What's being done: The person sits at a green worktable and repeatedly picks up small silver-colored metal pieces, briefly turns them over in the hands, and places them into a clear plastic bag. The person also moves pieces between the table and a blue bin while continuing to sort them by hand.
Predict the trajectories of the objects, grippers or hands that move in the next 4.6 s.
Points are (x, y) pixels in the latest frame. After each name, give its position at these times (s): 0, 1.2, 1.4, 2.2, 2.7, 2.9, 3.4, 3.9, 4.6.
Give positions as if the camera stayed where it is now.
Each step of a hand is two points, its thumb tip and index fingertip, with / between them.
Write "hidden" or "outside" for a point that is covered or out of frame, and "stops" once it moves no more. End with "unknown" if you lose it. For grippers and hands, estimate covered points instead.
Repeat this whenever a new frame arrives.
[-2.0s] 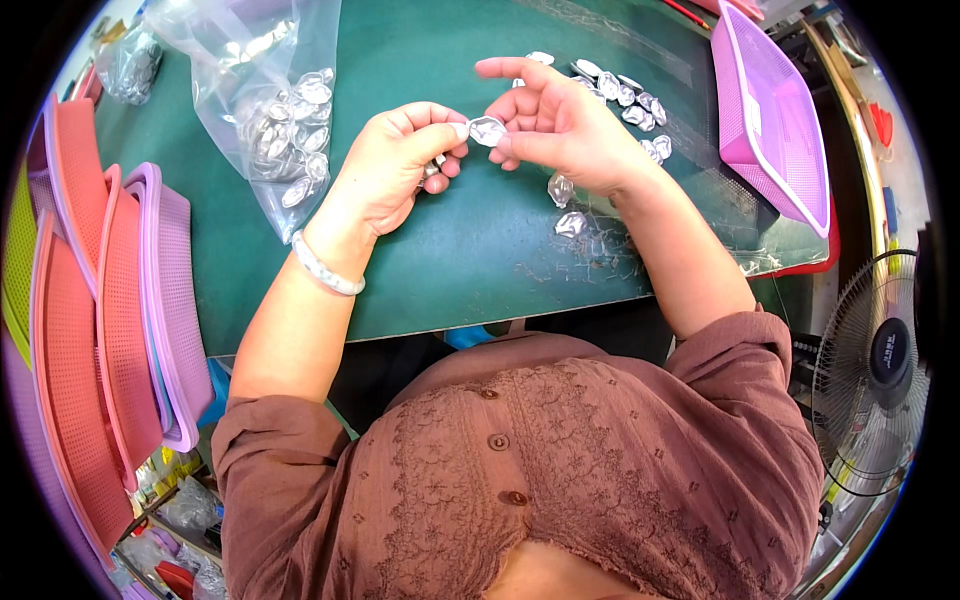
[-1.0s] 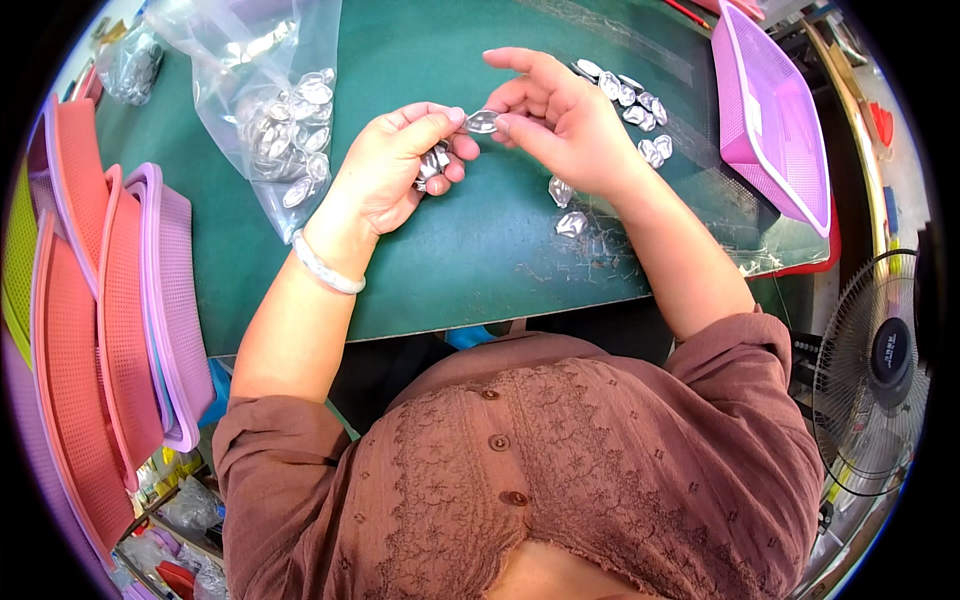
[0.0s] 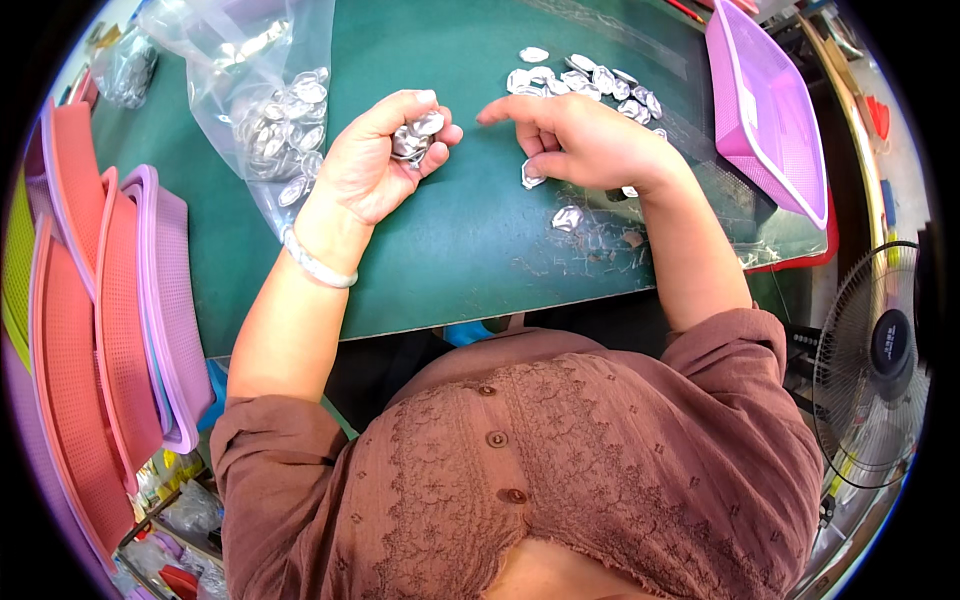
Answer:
handful of silver metal pieces: (414, 139) (433, 171) (434, 162) (425, 152) (429, 160) (430, 164) (436, 168) (431, 165) (431, 157)
oval silver metal piece: (531, 174) (486, 127) (481, 128) (443, 143) hidden hidden hidden hidden hidden
oval silver metal piece: (566, 217) (566, 217) (566, 217) (510, 148) (514, 146) (508, 137) (482, 136) (477, 132) (471, 122)
left hand: (423, 101)/(436, 99) (461, 125)/(473, 125) (458, 123)/(471, 114) (447, 114)/(449, 112) (455, 124)/(463, 116) (460, 128)/(467, 120) (466, 122)/(468, 127) (455, 117)/(464, 123) (446, 109)/(465, 112)
right hand: (545, 168)/(487, 118) (506, 119)/(485, 69) (503, 129)/(479, 67) (526, 151)/(494, 101) (523, 146)/(486, 98) (523, 129)/(491, 83) (492, 124)/(477, 76) (494, 120)/(478, 77) (491, 125)/(479, 70)

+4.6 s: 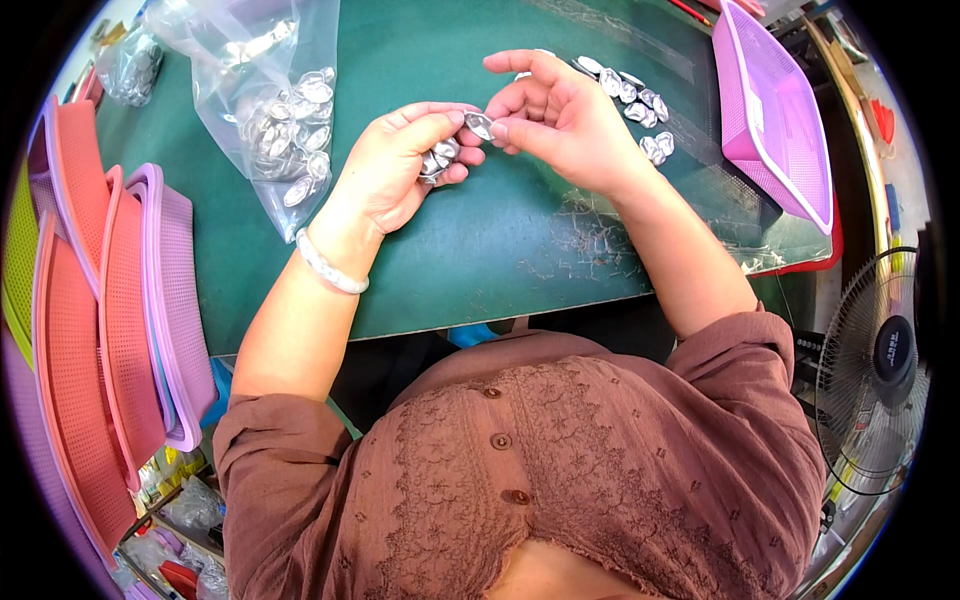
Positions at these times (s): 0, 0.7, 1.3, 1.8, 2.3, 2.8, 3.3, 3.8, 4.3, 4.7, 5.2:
handful of silver metal pieces: (438, 159) (433, 146) (426, 156) (424, 153) (429, 166) (433, 160) (438, 166) (435, 157) (432, 141) outside outside
oval silver metal piece: (478, 124) (452, 137) hidden hidden hidden hidden hidden hidden hidden hidden hidden
oval silver metal piece: hidden (517, 104) (488, 120) (477, 131) (482, 118) (479, 113) (481, 112) (475, 101) (455, 107) outside hidden
left hand: (453, 111)/(472, 114) (446, 108)/(457, 107) (453, 118)/(461, 108) (447, 109)/(458, 107) (458, 116)/(463, 119) (456, 110)/(462, 123) (461, 114)/(471, 136) (456, 113)/(460, 116) (441, 94)/(441, 100) outside (210, 14)/(198, 14)
right hand: (498, 127)/(486, 72) (556, 97)/(530, 59) (505, 126)/(475, 81) (492, 136)/(461, 89) (496, 118)/(488, 64) (499, 115)/(487, 58) (501, 110)/(481, 61) (498, 117)/(492, 40) (495, 123)/(483, 67) (496, 121)/(481, 88) (508, 95)/(492, 71)

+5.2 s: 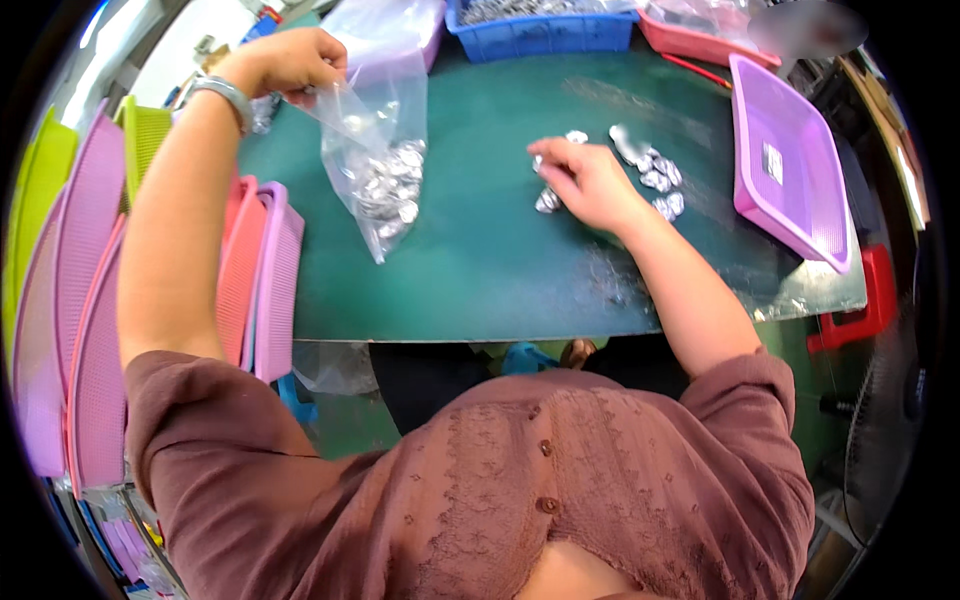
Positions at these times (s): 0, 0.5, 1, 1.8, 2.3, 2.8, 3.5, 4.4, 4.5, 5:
handful of silver metal pieces: (360, 51) (362, 66) (322, 88) hidden hidden hidden hidden hidden hidden hidden
oval silver metal piece: hidden hidden hidden hidden hidden (527, 182) (525, 180) (510, 193) (504, 199) (501, 211)
oval silver metal piece: hidden hidden hidden (548, 200) (548, 200) (548, 200) (548, 200) (549, 200) (547, 195) (520, 199)
left hand: (337, 88)/(328, 85) (383, 43)/(389, 51) (337, 63)/(338, 70) (337, 73)/(324, 84) (495, 163)/(488, 157) (516, 170)/(527, 185) (506, 179)/(515, 176) (500, 173)/(518, 172) (502, 175)/(519, 176) (514, 186)/(520, 188)
right hand: (545, 170)/(534, 152) (553, 169)/(540, 154) (547, 179)/(537, 162) (574, 179)/(545, 147) (568, 192)/(541, 155) (546, 188)/(523, 147) (544, 177)/(535, 137) (562, 209)/(529, 159) (559, 207)/(525, 154) (535, 208)/(516, 138)

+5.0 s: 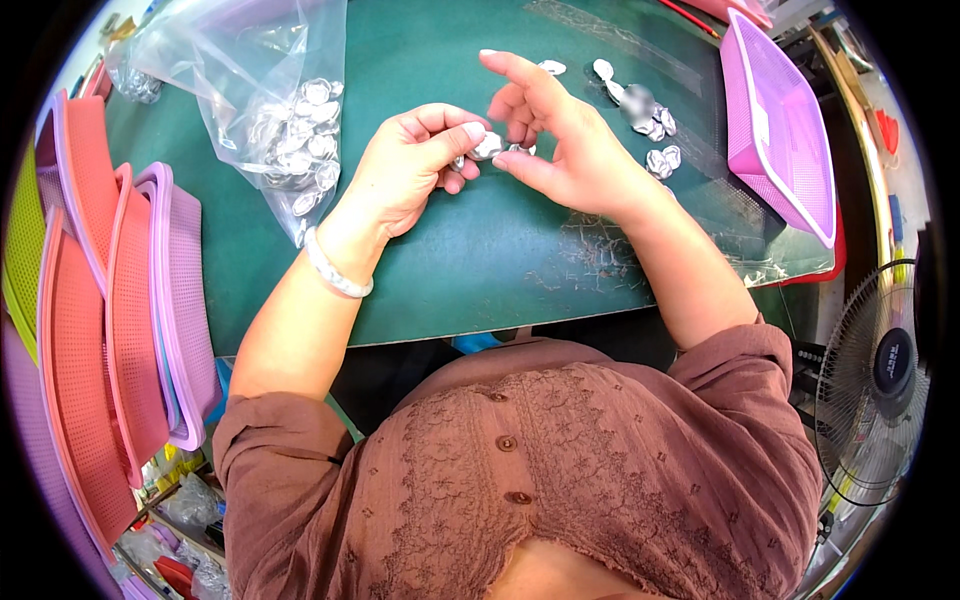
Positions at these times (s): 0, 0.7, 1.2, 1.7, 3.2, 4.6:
oval silver metal piece: (521, 150) (520, 152) (519, 153) (524, 156) (491, 137) hidden
left hand: (477, 129)/(483, 129) (468, 123)/(485, 113) (466, 125)/(483, 109) (467, 132)/(474, 126) (476, 125)/(484, 137) (466, 123)/(485, 129)
right hand: (508, 158)/(487, 64) (511, 147)/(496, 60) (535, 159)/(493, 92) (539, 157)/(495, 103) (517, 124)/(501, 66) (528, 133)/(506, 73)

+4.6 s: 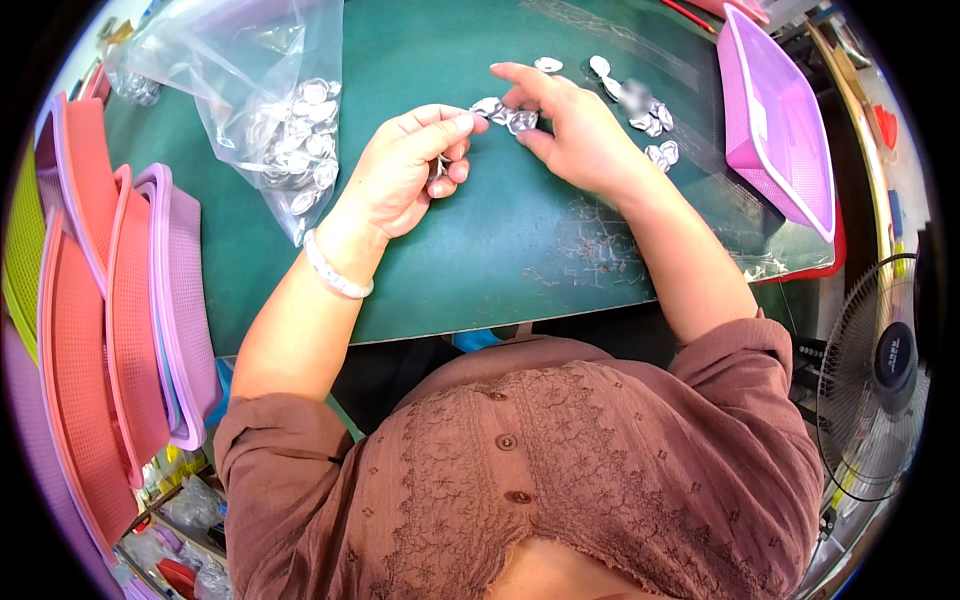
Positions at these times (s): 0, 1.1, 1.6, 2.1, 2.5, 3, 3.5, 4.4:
oval silver metal piece: (522, 122) (489, 130) (471, 130) hidden hidden hidden hidden hidden
oval silver metal piece: (486, 108) (486, 108) (502, 132) (503, 125) (496, 137) (475, 130) hidden hidden
oval silver metal piece: hidden hidden (526, 133) (528, 143) (529, 142) (530, 141) (520, 152) (537, 306)
left hand: (462, 120)/(482, 126) (477, 135)/(483, 139) (456, 117)/(467, 125) (470, 126)/(475, 124) (477, 128)/(481, 141) (457, 118)/(463, 130) (458, 122)/(472, 117) (466, 133)/(479, 123)
right hand: (525, 130)/(502, 70) (516, 135)/(491, 63) (519, 136)/(486, 72) (517, 117)/(505, 65) (511, 120)/(494, 73) (549, 135)/(505, 80) (530, 129)/(486, 83) (556, 312)/(530, 275)

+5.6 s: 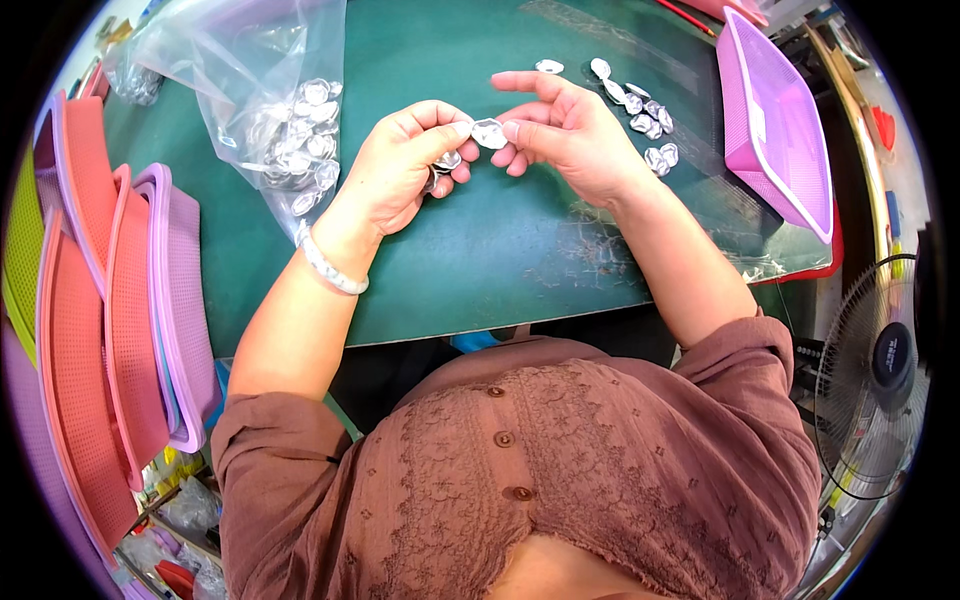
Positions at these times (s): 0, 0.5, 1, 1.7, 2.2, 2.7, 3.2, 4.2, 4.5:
oval silver metal piece: (549, 66) (549, 66) (547, 67) (535, 173) (520, 271) (508, 243) (522, 227) hidden hidden
handful of silver metal pieces: (441, 165) (442, 150) (438, 140) (405, 202) (387, 208) (370, 215) (464, 283) (459, 251) (474, 249)
oval silver metal piece: (430, 181) (445, 201) (445, 201) hidden hidden hidden hidden hidden hidden
oval silver metal piece: hidden hidden hidden hidden hidden hidden hidden (512, 172) (510, 206)
left hand: (467, 122)/(472, 130) (457, 109)/(477, 118) (463, 142)/(475, 134) (418, 206)/(412, 188) (404, 188)/(382, 188) (363, 160)/(392, 178) (476, 223)/(494, 257) (479, 213)/(483, 204) (492, 208)/(496, 200)
right hand: (505, 125)/(494, 88) (499, 133)/(482, 72) (560, 76)/(540, 38) (511, 306)/(489, 269) (528, 267)/(515, 233) (534, 236)/(515, 208) (530, 237)/(528, 183) (529, 181)/(518, 141) (524, 205)/(506, 160)

